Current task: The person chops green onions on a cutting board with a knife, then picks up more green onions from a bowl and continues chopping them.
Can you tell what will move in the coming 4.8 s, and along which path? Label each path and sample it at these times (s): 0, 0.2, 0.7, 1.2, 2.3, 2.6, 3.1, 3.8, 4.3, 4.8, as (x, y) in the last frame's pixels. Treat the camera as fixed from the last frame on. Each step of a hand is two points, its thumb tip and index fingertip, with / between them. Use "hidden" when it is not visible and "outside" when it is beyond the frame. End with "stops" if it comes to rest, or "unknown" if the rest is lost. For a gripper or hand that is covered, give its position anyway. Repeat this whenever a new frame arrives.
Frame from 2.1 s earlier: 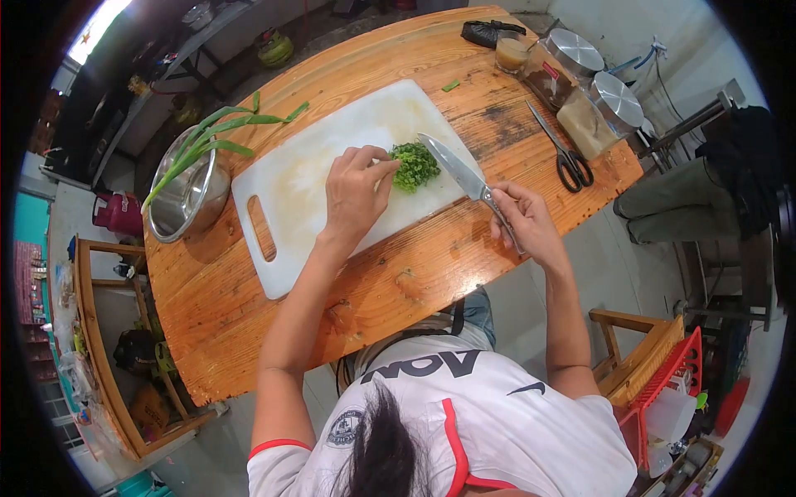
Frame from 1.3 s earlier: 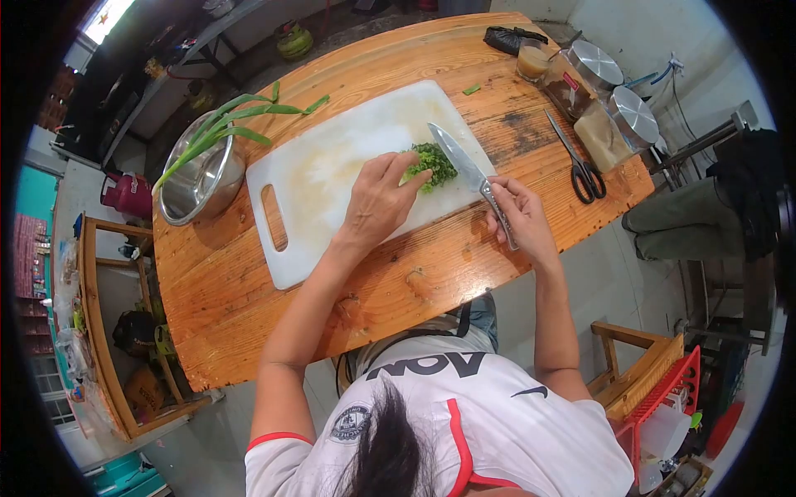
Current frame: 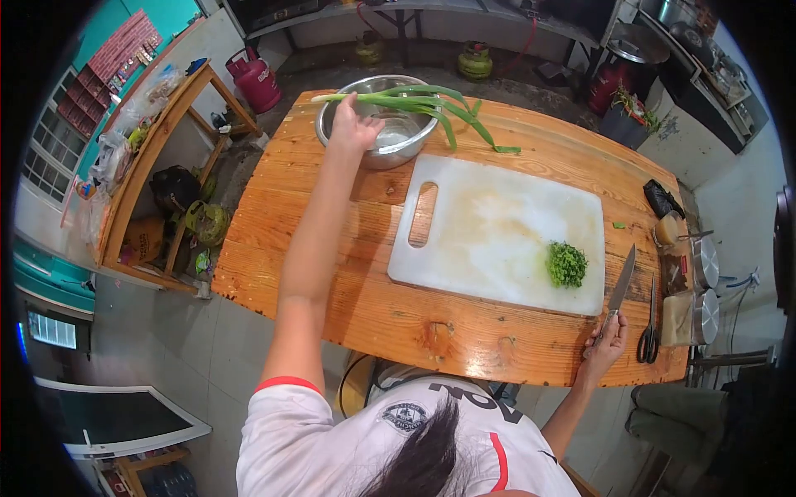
kitchen knife: (617, 298) (617, 299) (638, 298) (646, 105) (544, 50) (499, 90) (460, 114) (612, 228) (574, 303) (563, 290)
whole green onion stalk: (404, 99) (407, 98) (441, 2) (518, 45) (480, 55) (430, 88) (400, 159) (429, 242) (431, 246) (416, 235)
left hand: (352, 91)/(360, 107) (372, 80)/(392, 84) outside outside/(551, 5) (456, 6)/(468, 3) (366, 40)/(384, 29) (318, 150)/(332, 138) (434, 255)/(424, 197) (478, 213)/(471, 161) (484, 248)/(485, 203)
right hand: (615, 316)/(614, 310) (615, 318)/(613, 311) (624, 314)/(613, 318) (565, 145)/(602, 131) (478, 95)/(521, 84) (456, 149)/(485, 119) (463, 190)/(474, 148) (607, 244)/(591, 251) (574, 323)/(580, 310) (561, 309)/(568, 294)

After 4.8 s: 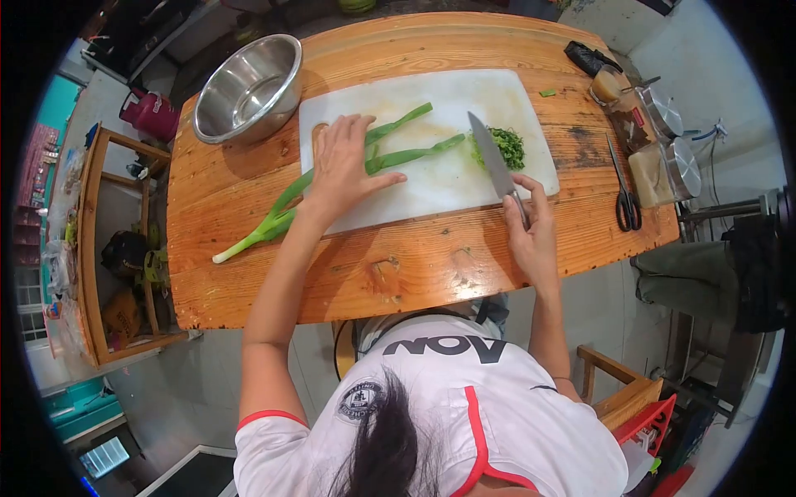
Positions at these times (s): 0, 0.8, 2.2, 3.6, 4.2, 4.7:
kitchen knife: (501, 178) (489, 220) (477, 187) (485, 173) (466, 195) (464, 196)
whole green onion stalk: (313, 184) (336, 179) (328, 192) (323, 196) stops
left hand: (395, 166)/(375, 119) (318, 208)/(305, 159) (421, 169)/(421, 154) (421, 158)/(423, 154) (414, 173)/(417, 164) (411, 171)/(413, 164)
right hand: (506, 200)/(510, 180) (511, 245)/(500, 218) (490, 215)/(485, 185) (492, 192)/(491, 167) (477, 223)/(474, 191) (472, 228)/(470, 195)

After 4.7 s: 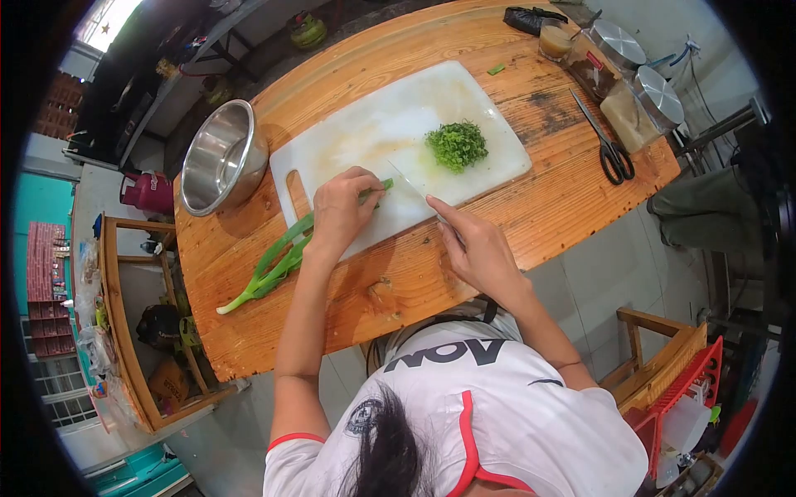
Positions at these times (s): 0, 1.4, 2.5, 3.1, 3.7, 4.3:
kitchen knife: (429, 203) (442, 210) (430, 211) (434, 211) (453, 205) (454, 204)
left hand: (378, 193)/(378, 186) (391, 183)/(390, 173) (385, 189)/(384, 181) stops
right hand: (446, 231)/(435, 200) (460, 233)/(448, 204) (448, 234)/(438, 204) (453, 237)/(440, 209) (471, 229)/(459, 206) (471, 229)/(460, 201)

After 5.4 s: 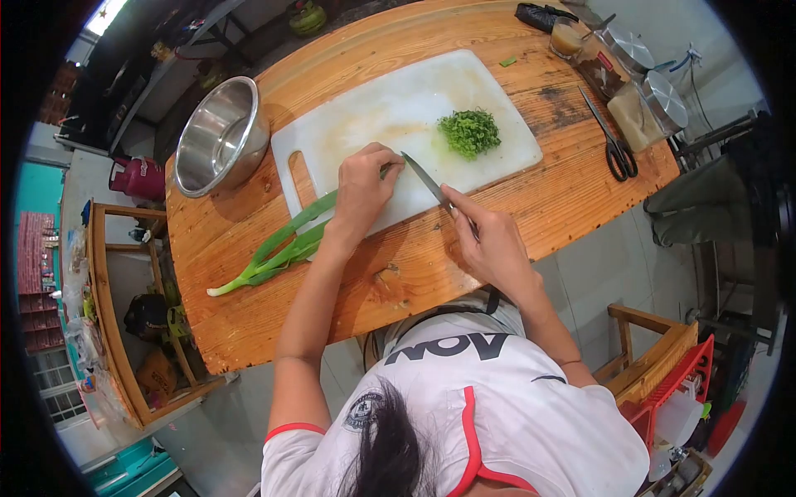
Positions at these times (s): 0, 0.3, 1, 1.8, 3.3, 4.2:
kitchen knife: (443, 199) (441, 189) (440, 189) (433, 187) (436, 189) (420, 175)
right hand: (456, 215)/(449, 191) (453, 206)/(444, 182) (455, 208)/(441, 183) (443, 213)/(432, 181) (452, 219)/(443, 184) (431, 201)/(423, 174)

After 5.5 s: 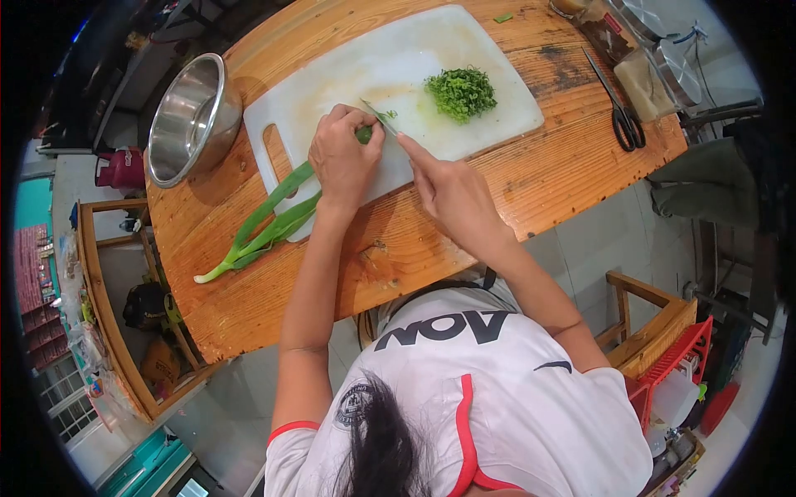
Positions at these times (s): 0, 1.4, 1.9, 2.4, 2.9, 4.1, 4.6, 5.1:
kitchen knife: (402, 140) (403, 140) (421, 155) (433, 164) (402, 143) (412, 149) (421, 156) (429, 164)
right hand: (420, 171)/(408, 139) (420, 166)/(409, 138) (439, 179)/(427, 149) (458, 192)/(443, 161) (418, 176)/(408, 143) (429, 176)/(416, 145) (443, 181)/(429, 148) (452, 195)/(439, 162)

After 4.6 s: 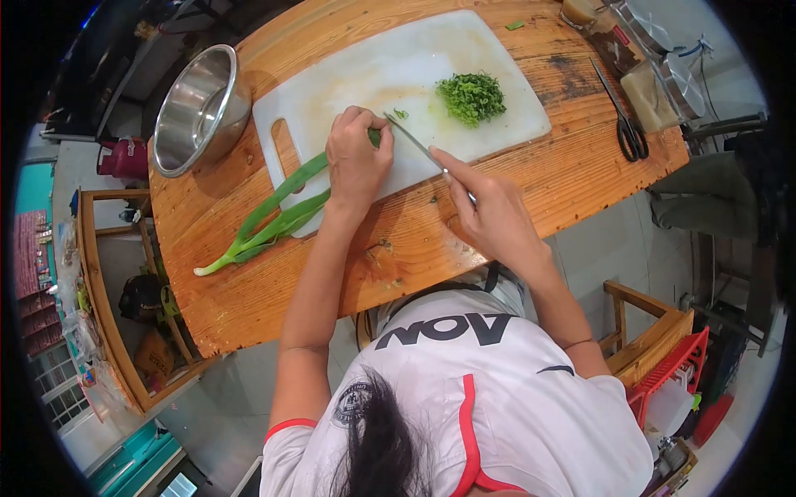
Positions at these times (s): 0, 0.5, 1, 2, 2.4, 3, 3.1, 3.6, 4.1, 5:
kitchen knife: (432, 157) (439, 165) (423, 156) (411, 143) (431, 155) (438, 166) (438, 159) (433, 164) (412, 144) (430, 162)
right hand: (452, 183)/(440, 150) (460, 197)/(448, 164) (440, 188)/(429, 158) (429, 174)/(418, 144) (450, 183)/(438, 154) (458, 195)/(445, 165) (458, 186)/(444, 156) (451, 191)/(440, 163) (430, 172)/(419, 146) (448, 192)/(437, 164)

